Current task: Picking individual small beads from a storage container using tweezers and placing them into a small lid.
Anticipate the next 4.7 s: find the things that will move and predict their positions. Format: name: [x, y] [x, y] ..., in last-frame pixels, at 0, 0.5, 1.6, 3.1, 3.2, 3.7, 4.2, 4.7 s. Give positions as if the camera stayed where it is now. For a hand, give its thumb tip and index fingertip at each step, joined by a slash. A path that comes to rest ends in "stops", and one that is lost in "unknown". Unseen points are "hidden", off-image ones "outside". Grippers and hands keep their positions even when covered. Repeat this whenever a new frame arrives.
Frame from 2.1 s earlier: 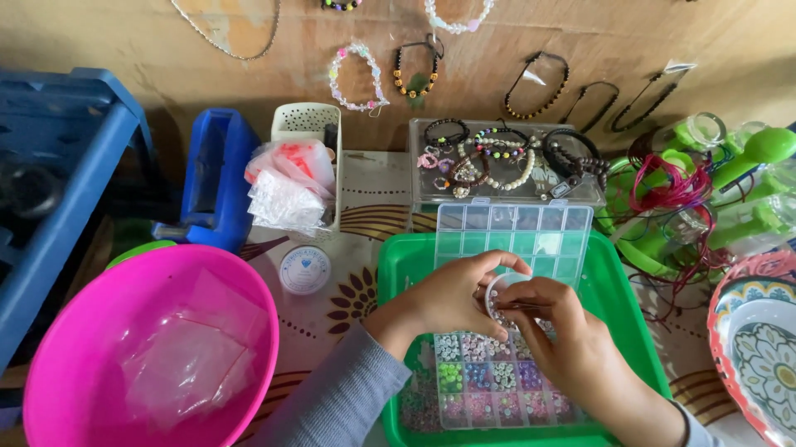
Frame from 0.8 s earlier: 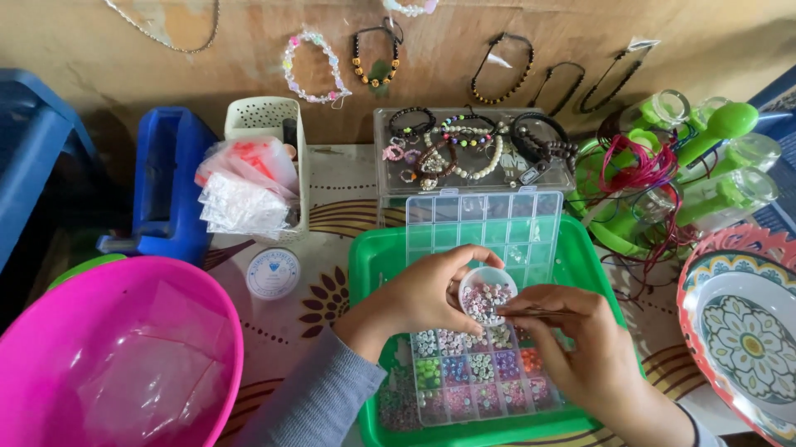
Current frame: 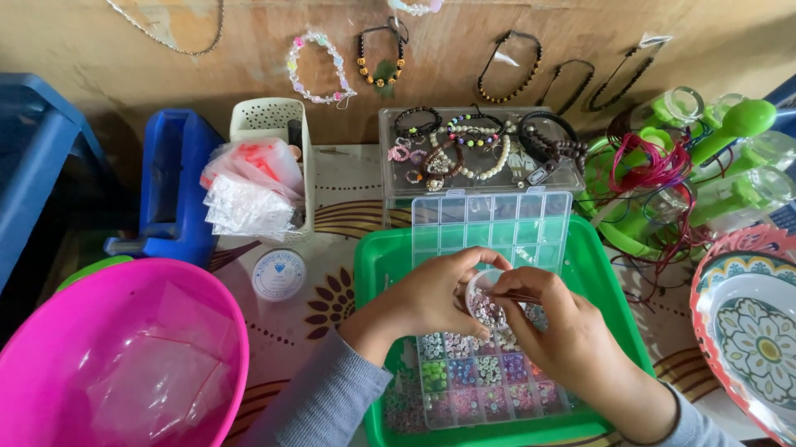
thin metal tweezers: [519, 296] [515, 295] [514, 337] [544, 303] [548, 306] [568, 312] [572, 316] [555, 310]
right hand: [503, 308]/[508, 281] [504, 310]/[504, 281] [512, 355]/[502, 327] [530, 312]/[537, 289] [533, 315]/[542, 290] [555, 324]/[566, 292] [560, 329]/[568, 300] [546, 321]/[554, 282]

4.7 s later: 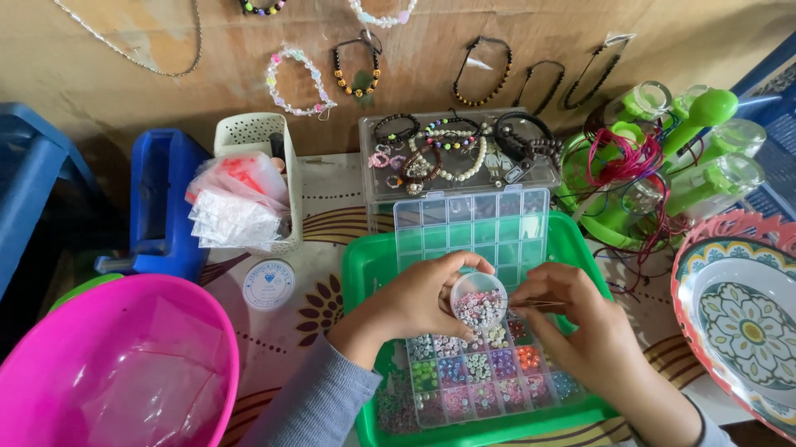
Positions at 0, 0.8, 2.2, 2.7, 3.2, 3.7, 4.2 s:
thin metal tweezers: [536, 303] [533, 315] [535, 324] [523, 311] [545, 320] [531, 319] [527, 318]
right hand: [528, 314]/[533, 275] [528, 327]/[523, 303] [539, 333]/[540, 316] [526, 323]/[524, 303] [545, 330]/[552, 312] [532, 332]/[528, 308] [530, 327]/[525, 308]

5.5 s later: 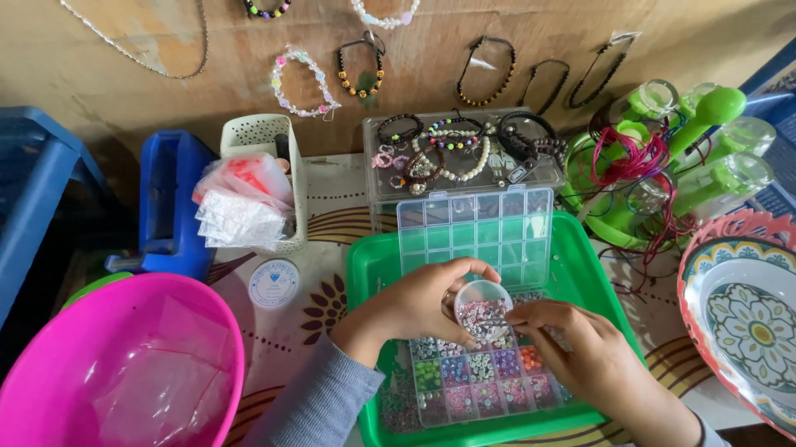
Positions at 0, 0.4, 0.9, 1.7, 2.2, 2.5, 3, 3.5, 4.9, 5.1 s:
thin metal tweezers: [515, 323] [570, 308] [527, 328] [552, 316] [524, 326] [552, 313] [546, 307] [520, 308] stops
right hand: [528, 335]/[522, 315] [575, 317]/[587, 300] [533, 340]/[534, 317] [556, 328]/[562, 309] [527, 338]/[522, 318] [559, 321]/[556, 306] [554, 315]/[552, 297] [520, 318]/[515, 299] [523, 319]/[518, 304] [514, 318]/[509, 297]

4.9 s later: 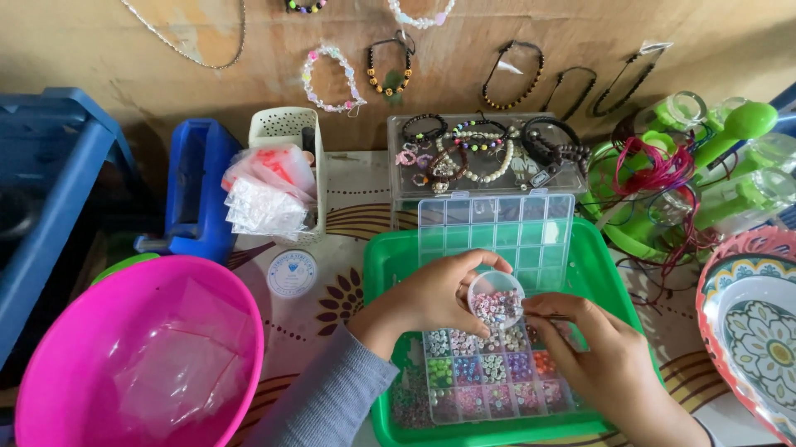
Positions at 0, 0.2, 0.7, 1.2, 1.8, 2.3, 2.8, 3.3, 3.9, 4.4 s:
thin metal tweezers: [539, 314] [537, 310] [536, 310] [523, 311] [538, 322] [530, 312] [591, 310] [542, 311] [538, 312] [580, 316]
right hand: [541, 323]/[536, 308] [531, 321]/[528, 300] [535, 321]/[533, 302] [516, 318]/[513, 302] [533, 327]/[532, 317] [531, 323]/[523, 304] [582, 316]/[578, 301] [547, 318]/[541, 310] [545, 319]/[538, 313] [592, 324]/[592, 329]

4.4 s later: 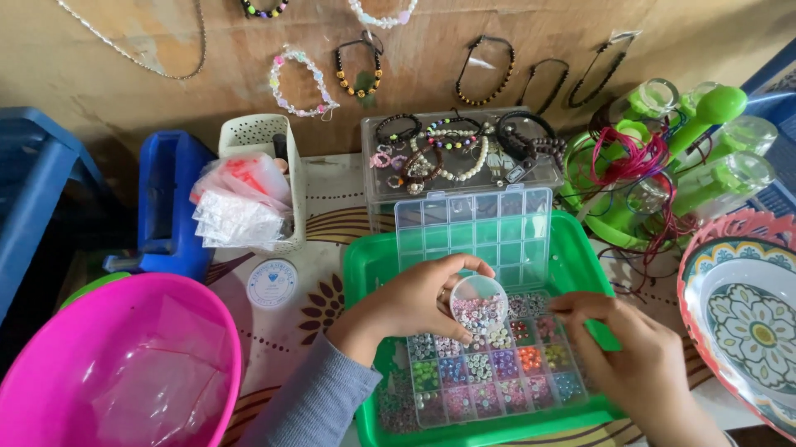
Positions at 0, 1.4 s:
thin metal tweezers: [560, 312] [522, 300]
right hand: [572, 318]/[572, 324] [552, 305]/[538, 297]

